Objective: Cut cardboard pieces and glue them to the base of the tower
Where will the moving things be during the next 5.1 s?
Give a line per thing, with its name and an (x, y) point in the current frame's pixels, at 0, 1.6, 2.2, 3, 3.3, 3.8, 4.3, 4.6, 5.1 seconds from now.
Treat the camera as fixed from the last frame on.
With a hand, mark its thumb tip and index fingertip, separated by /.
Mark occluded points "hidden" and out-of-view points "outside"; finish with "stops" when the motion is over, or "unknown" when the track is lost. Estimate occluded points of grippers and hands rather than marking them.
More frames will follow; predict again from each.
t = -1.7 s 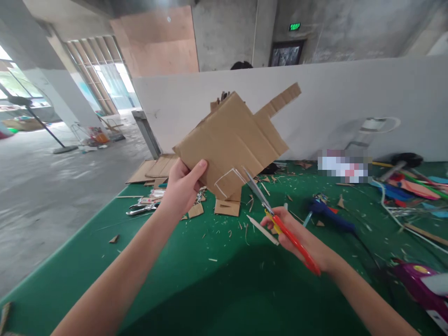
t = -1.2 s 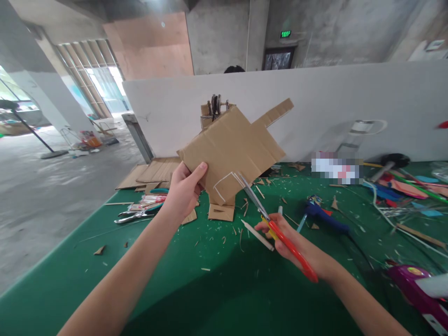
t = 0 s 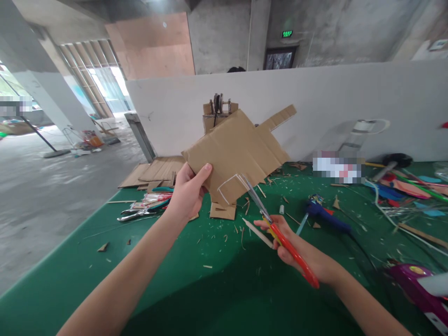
large cardboard sheet with a narrow tab: (235, 156) (242, 157) (243, 160) (247, 162) (248, 162) (253, 166) (254, 166) (253, 165) (239, 174)
scissors with red and yellow handles: (273, 227) hidden hidden (270, 227) (271, 227) (271, 229) (272, 229) (272, 228) (266, 233)
left hand: (213, 164)/(210, 160) (216, 167)/(212, 166) (216, 169)/(213, 166) (220, 172)/(217, 168) (220, 172)/(217, 168) (225, 176)/(222, 171) (226, 176)/(223, 172) (225, 176)/(223, 170) (202, 168)/(201, 148)

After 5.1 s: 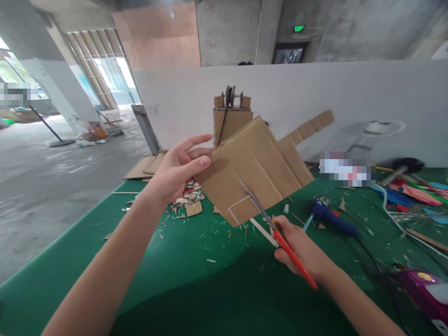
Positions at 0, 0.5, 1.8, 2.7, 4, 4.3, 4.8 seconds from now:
large cardboard sheet with a narrow tab: (252, 170) (206, 122) (238, 149) (237, 150) (238, 150) (240, 147) (242, 153)
scissors with red and yellow handles: (273, 231) (283, 227) (281, 221) (282, 221) (283, 223) stops
left hand: (215, 162)/(213, 142) (192, 147)/(187, 132) (226, 168)/(221, 166) (224, 168)/(220, 165) (227, 171)/(223, 162) (229, 172)/(224, 161) (232, 176)/(225, 162)
right hand: (270, 250)/(274, 235) (280, 247)/(271, 224) (282, 237)/(273, 226) (283, 237)/(273, 227) (275, 230)/(279, 228) (276, 238)/(279, 230) (275, 228)/(279, 229)

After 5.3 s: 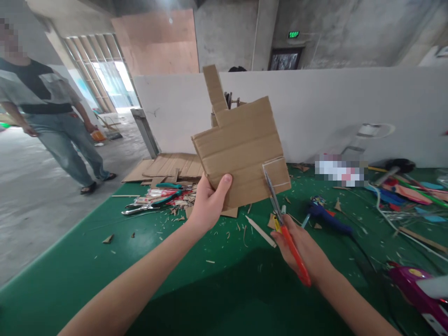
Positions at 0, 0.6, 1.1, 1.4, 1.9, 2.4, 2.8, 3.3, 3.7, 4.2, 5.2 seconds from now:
large cardboard sheet with a narrow tab: (240, 152) (240, 158) (240, 159) (240, 160) (241, 160) (241, 162) (243, 161) (216, 139) (215, 138) (238, 171) (240, 157)
scissors with red and yellow handles: (282, 224) (283, 225) (281, 222) (281, 222) (284, 226) (284, 226) (285, 225) (279, 227) (290, 210) (282, 219) (282, 219)
small cardboard square with white outline: hidden hidden hidden hidden hidden (278, 178) (279, 177) (257, 161) (247, 167) (264, 198) (277, 189)
left hand: (228, 176)/(225, 164) (227, 177)/(224, 166) (227, 179)/(223, 166) (229, 181)/(223, 167) (231, 183)/(225, 171) (228, 181)/(224, 169) (226, 176)/(224, 167) (205, 158)/(203, 153) (200, 156)/(196, 145) (226, 179)/(222, 170) (227, 175)/(217, 162)
right hand: (272, 229)/(276, 230) (272, 229)/(273, 227) (274, 235)/(278, 234) (273, 231)/(275, 227) (274, 230)/(274, 227) (274, 228)/(276, 231) (275, 228)/(280, 232) (272, 233)/(278, 227) (286, 217)/(297, 214) (284, 217)/(277, 200) (259, 181)/(257, 183)

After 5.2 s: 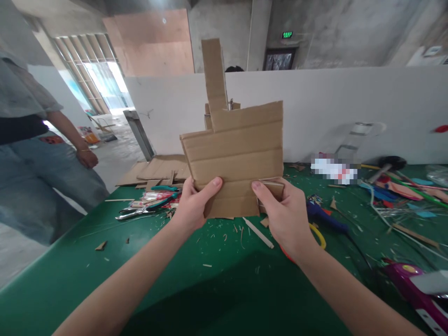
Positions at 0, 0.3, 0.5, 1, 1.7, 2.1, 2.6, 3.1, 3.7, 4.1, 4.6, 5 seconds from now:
large cardboard sheet with a narrow tab: (234, 159) (233, 158) (203, 137) (168, 199) (175, 213) stops
scissors with red and yellow handles: (318, 236) (318, 236) (318, 236) (318, 236) (318, 236) (277, 221) (278, 220) (277, 219) (275, 208) (269, 215) (265, 216) (264, 218)
small cardboard square with white outline: (272, 190) (272, 191) (282, 187) (274, 185) (253, 205) (237, 190) (235, 182) (232, 181) (226, 178) (227, 179) (232, 183) (233, 184)
left hand: (221, 178)/(211, 165) (223, 179)/(213, 165) (197, 160)/(187, 153) (145, 134)/(167, 142) (253, 209)/(257, 189) (238, 189)/(231, 183) (235, 184)/(232, 179) (234, 185)/(232, 183) (227, 179)/(225, 179) (228, 183)/(224, 178) (235, 187)/(231, 183) (237, 187)/(232, 184)
right hand: (254, 183)/(252, 185) (254, 183)/(253, 186) (266, 176)/(266, 178) (278, 165)/(265, 168) (248, 189)/(237, 187) (278, 221)/(279, 222) (293, 228)/(284, 211) (287, 235)/(283, 209) (276, 219)/(266, 211) (269, 233)/(257, 212) (264, 232)/(255, 217) (262, 231)/(257, 229)

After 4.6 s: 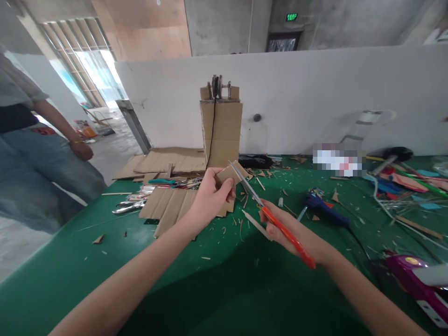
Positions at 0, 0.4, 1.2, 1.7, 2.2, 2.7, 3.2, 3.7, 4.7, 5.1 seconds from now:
scissors with red and yellow handles: (265, 209) (264, 211) (262, 213) (271, 212) (279, 196) (267, 210) (266, 211) (267, 211) (267, 210) (286, 191)
small cardboard square with white outline: (230, 175) (231, 176) (230, 177) (231, 178) (229, 176) (226, 174) (230, 176) (230, 177) (232, 178) (225, 197)
left hand: (234, 179)/(229, 175) (235, 179)/(230, 176) (235, 180)/(232, 176) (235, 181)/(231, 177) (235, 178)/(232, 171) (233, 176)/(232, 174) (236, 179)/(236, 178) (237, 179)/(236, 178) (240, 182)/(240, 183) (227, 207)/(227, 206)
right hand: (263, 226)/(254, 210) (261, 224)/(257, 222) (255, 219)/(252, 209) (262, 217)/(260, 202) (269, 202)/(276, 193) (266, 227)/(256, 199) (263, 228)/(254, 200) (263, 228)/(253, 201) (260, 219)/(259, 208) (280, 198)/(292, 183)

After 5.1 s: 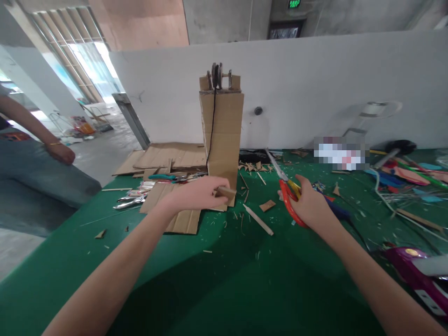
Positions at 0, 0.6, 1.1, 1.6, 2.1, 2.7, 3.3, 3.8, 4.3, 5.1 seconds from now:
large cardboard sheet with a narrow tab: (175, 215) (175, 215) (175, 215) (175, 215) (155, 235) (154, 240) (149, 234) stops
scissors with red and yellow handles: (287, 185) (272, 186) stops
small cardboard square with white outline: (225, 191) (219, 195) (224, 198) (223, 198) (223, 198) (223, 198) (225, 198) (223, 196) (215, 198) (216, 202)
small plain cardboard square: hidden hidden hidden (190, 202) (187, 205) (202, 205) (216, 217) stops
blue hot glue gun: (332, 205) (332, 205) (320, 195) (330, 197) (322, 190) (308, 195) (283, 202) (294, 203) (276, 205) (271, 204)
left hand: (228, 201)/(228, 200) (205, 200)/(212, 199) (211, 197)/(213, 199) (198, 187)/(199, 187) (182, 212)/(183, 206) (208, 201)/(208, 194) (220, 203)/(225, 200) (213, 205)/(221, 201) (215, 201)/(225, 187) (220, 210)/(217, 193)
right hand: (282, 192)/(294, 177) (282, 185)/(281, 178) (321, 200)/(323, 192) (329, 202)/(338, 194) (316, 195)/(331, 176) (306, 200)/(313, 179) (280, 209)/(284, 189) (280, 202)/(278, 203) (274, 200)/(262, 209) (264, 200)/(256, 210)

